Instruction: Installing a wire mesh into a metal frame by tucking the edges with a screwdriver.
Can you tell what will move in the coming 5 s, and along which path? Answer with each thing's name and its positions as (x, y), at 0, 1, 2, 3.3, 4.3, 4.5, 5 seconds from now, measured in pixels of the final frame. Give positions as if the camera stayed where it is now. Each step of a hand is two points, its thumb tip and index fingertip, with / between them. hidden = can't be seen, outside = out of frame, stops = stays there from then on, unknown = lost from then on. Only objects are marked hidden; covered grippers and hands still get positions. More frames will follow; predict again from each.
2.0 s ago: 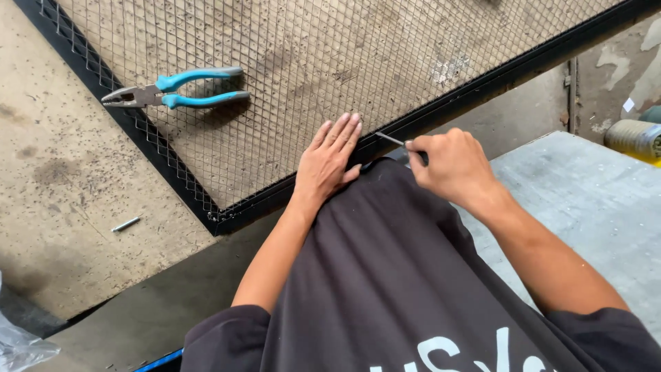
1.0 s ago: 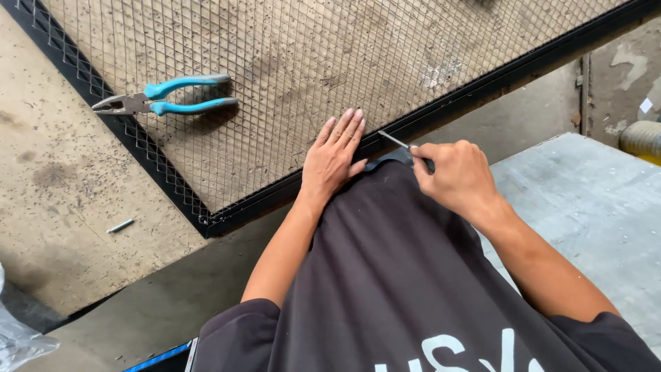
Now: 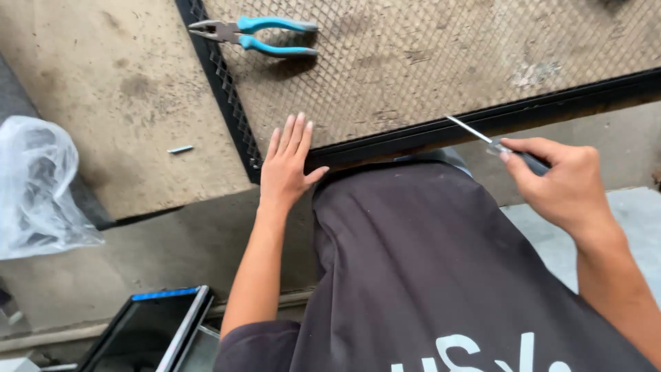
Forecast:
flathead screwdriver with dark handle: (498, 147) (294, 181) (285, 176) (279, 168) (261, 167) (294, 180) (341, 169)
left hand: (325, 164)/(310, 124) (287, 178)/(284, 130) (287, 177)/(285, 130) (270, 177)/(268, 139) (268, 179)/(267, 140) (266, 178)/(261, 143) outside
right hand: (507, 154)/(503, 144) (292, 193)/(296, 187) (284, 186)/(291, 183) (279, 173)/(288, 177) (260, 174)/(271, 178) (299, 185)/(299, 175) (339, 187)/(350, 164)

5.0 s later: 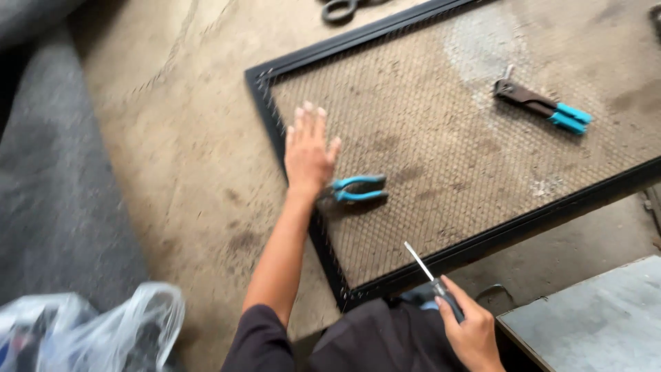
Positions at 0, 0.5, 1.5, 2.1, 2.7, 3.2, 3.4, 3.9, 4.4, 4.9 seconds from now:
flathead screwdriver with dark handle: (437, 284) (484, 300) (596, 154) (603, 138) outside (646, 20) (633, 15) (447, 46) (456, 44) (494, 66)
claw hammer with blue and black handle: hidden outside outside outside outside outside outside (521, 7) (457, 25) (457, 25)
left hand: (338, 141)/(321, 109) (380, 82)/(346, 65) (399, 2)/outside (351, 11)/outside (475, 50)/(462, 22) (457, 44)/(429, 23) (457, 49)/(438, 23) (446, 60)/(427, 39) (447, 153)/(442, 143) (327, 204)/(336, 179)
right hand: (440, 302)/(443, 279) (487, 311)/(492, 301) (595, 161)/(605, 149) (606, 141)/(613, 131) outside outside (659, 13)/outside (476, 47)/(478, 22) (462, 49)/(470, 27) (515, 93)/(521, 62)

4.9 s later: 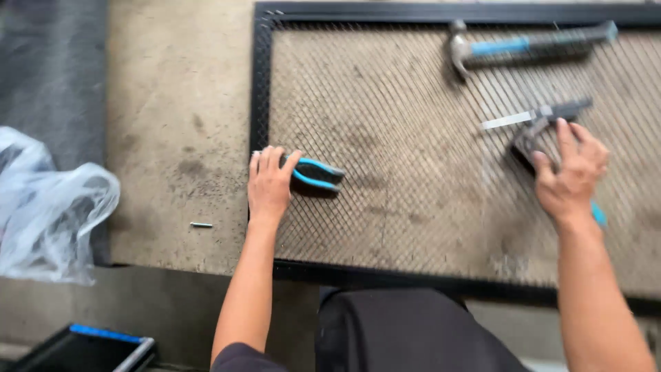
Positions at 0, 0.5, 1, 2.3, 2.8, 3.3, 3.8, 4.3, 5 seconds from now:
blue-handled pliers: (292, 168) (344, 196) (431, 248) (451, 272) (454, 246) (547, 300) (580, 260) stops
left hand: (279, 174)/(297, 154) (353, 205)/(343, 182) (434, 260)/(430, 233) (466, 282)/(445, 256) (465, 257)/(455, 234) (556, 318)/(573, 291) (442, 356)/(451, 341) outside outside
right hand: (537, 156)/(561, 123) outside (508, 313)/(536, 295) (618, 286)/(632, 270) outside (543, 316)/(569, 277) (599, 277)/(614, 252) outside outside

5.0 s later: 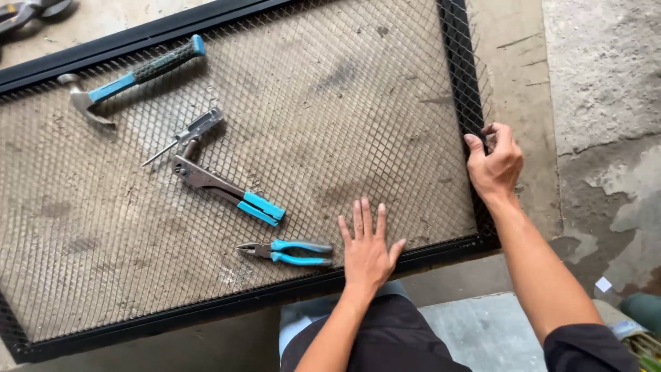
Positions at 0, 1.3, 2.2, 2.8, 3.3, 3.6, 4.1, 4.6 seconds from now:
flathead screwdriver with dark handle: (184, 135) (184, 135) (197, 127) (205, 123) (274, 315) (385, 319) (373, 307) (372, 304)
left hand: (407, 241)/(383, 206) (343, 285)/(342, 276) (241, 339)/(244, 347) (181, 148)/(166, 139) (272, 314)/(280, 313) (335, 303)/(327, 258) (346, 287)/(339, 260) (345, 287)/(337, 260)
right hand: (467, 136)/(486, 131) (486, 124)/(495, 129) (388, 233)/(389, 209) (258, 292)/(257, 264) (305, 323)/(294, 298) (386, 350)/(381, 304) (373, 323)/(376, 311) (371, 321)/(375, 308)

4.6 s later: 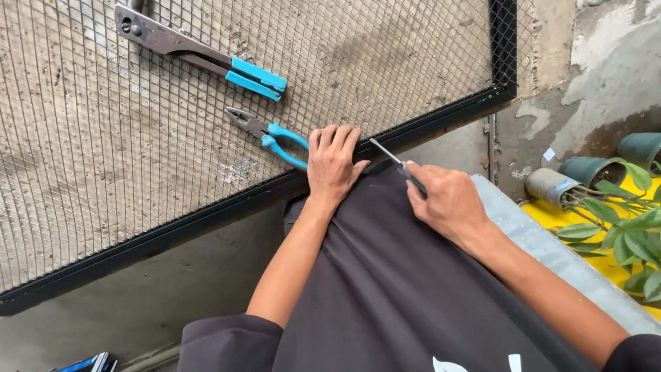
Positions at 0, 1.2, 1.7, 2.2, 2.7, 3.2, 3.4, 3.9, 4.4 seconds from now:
flathead screwdriver with dark handle: (404, 167) (405, 164) (406, 144) (417, 158) (413, 153) (429, 154) (427, 157) (446, 134) (448, 149)
left hand: (364, 164)/(356, 132) (366, 163)/(361, 132) (364, 163)/(368, 139) (374, 157)/(377, 132) (374, 158)/(378, 136) (372, 159)/(382, 132) (376, 157)/(387, 131) (375, 157)/(381, 125) (382, 154)/(392, 126)
right hand: (407, 183)/(408, 170) (410, 179)/(410, 166) (411, 151)/(412, 143) (422, 167)/(421, 156) (413, 165)/(419, 160) (434, 165)/(431, 154) (428, 167)/(427, 158) (455, 143)/(453, 136) (449, 161)/(450, 151)

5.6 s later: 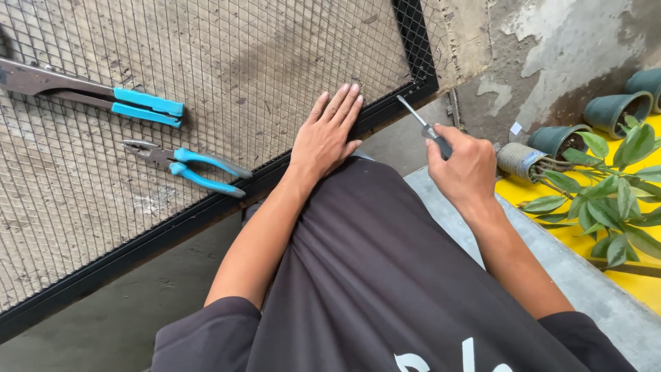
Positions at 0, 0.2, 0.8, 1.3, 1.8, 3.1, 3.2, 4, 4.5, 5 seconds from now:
flathead screwdriver with dark handle: (428, 129) (429, 121) (432, 118) (431, 116) (437, 103) (429, 114) (420, 109) (422, 116) (428, 111) (407, 117)
left hand: (362, 144)/(362, 96) (366, 143)/(375, 93) (383, 125)/(385, 80) (385, 123)/(387, 81) (385, 125)/(387, 82) (385, 124)/(388, 83) (385, 123)/(388, 82) (384, 124)/(388, 81) (357, 141)/(365, 83) (346, 146)/(333, 108)
right hand: (432, 141)/(436, 127) (435, 131)/(437, 120) (437, 125)/(439, 115) (438, 123)/(438, 114) (447, 114)/(444, 103) (436, 121)/(436, 114) (425, 121)/(425, 112) (430, 122)/(429, 115) (438, 121)/(436, 112) (412, 129)/(416, 123)

